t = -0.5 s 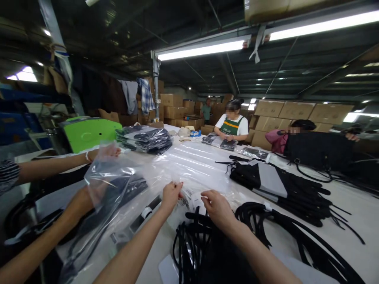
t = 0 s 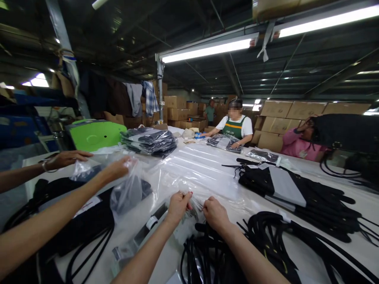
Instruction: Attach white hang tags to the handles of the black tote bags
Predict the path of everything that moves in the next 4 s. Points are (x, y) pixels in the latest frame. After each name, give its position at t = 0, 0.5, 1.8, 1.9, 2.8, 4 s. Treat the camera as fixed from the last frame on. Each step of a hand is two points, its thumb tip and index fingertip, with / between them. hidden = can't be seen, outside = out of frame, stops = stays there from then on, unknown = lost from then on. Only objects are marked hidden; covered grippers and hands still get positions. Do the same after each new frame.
bundle of white tag strings: (194, 205) (192, 206) (194, 207) (191, 209) (191, 213) (191, 213)
single white tag string: hidden hidden (217, 196) (225, 187) (341, 280) hidden
left hand: (191, 191)/(191, 207) (191, 193)/(188, 208) (185, 196)/(186, 201) (185, 196)/(183, 199) (268, 249)/(272, 249) (250, 248)/(255, 254)
right hand: (206, 207)/(203, 211) (208, 205)/(204, 203) (224, 193)/(223, 196) (230, 186)/(230, 190) outside outside

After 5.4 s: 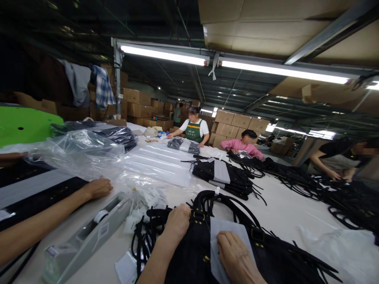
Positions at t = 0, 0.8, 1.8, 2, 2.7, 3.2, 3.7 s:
left hand: (186, 215)/(190, 219) (202, 215)/(200, 217) (202, 214)/(205, 216) (201, 213)/(205, 215) (201, 214)/(204, 217) (200, 215)/(204, 219) (199, 215)/(202, 221)
right hand: (226, 242)/(217, 246) (207, 211)/(205, 214) (210, 207)/(208, 208) (210, 207)/(209, 209) (207, 209)/(207, 213) (206, 211)/(206, 215) (204, 212)/(205, 216)

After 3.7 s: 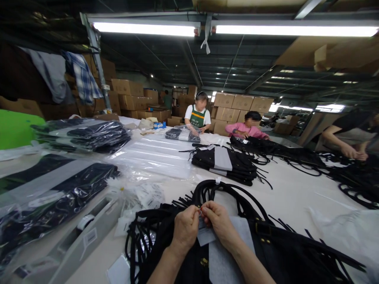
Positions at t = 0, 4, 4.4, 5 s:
white hang tag: hidden hidden (332, 238) (209, 233)
right hand: (201, 208)/(202, 212) outside (331, 230)/(318, 233) (207, 236)/(201, 223)

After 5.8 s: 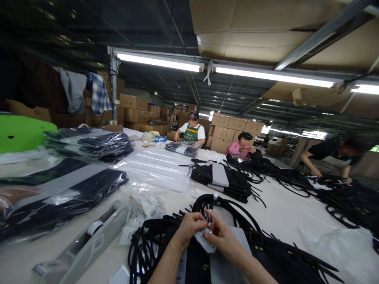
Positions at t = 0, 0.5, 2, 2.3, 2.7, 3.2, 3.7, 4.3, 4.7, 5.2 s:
white hang tag: (205, 240) (214, 232) (216, 249) (227, 258) (218, 263) (214, 255) (207, 247) (208, 247) (206, 247) (203, 237)
left hand: (209, 223)/(207, 225) (204, 212)/(211, 226) (191, 221)/(196, 222) (192, 222)/(198, 219) (195, 222)/(201, 215) (191, 219)/(194, 214) (187, 212)/(189, 207) (192, 217)/(193, 210) (190, 218)/(193, 212) (187, 217)/(187, 219)
right hand: (207, 236)/(204, 212) (214, 211)/(212, 215) (209, 225)/(206, 231) (207, 225)/(204, 230) (199, 220)/(196, 227) (200, 217)/(197, 219) (192, 216)/(189, 221) (195, 214)/(192, 219) (194, 214)/(193, 219) (197, 224)/(200, 219)

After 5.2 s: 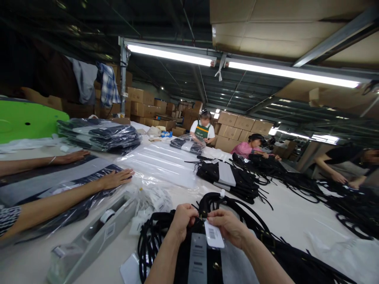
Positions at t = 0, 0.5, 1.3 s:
white hang tag: (214, 234) (202, 227) (196, 223)
left hand: (196, 213)/(196, 215) (198, 222)/(197, 224) (203, 233)/(201, 227)
right hand: (208, 221)/(210, 216) (203, 224)/(208, 219) (204, 219)/(203, 210)

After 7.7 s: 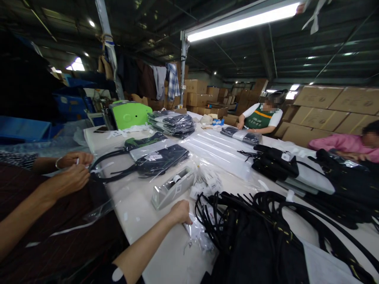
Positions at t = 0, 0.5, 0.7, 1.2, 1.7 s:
left hand: (190, 226)/(188, 214) (198, 175)/(195, 174) (202, 166)/(199, 168) (204, 174)/(203, 177) (200, 178)/(200, 182)

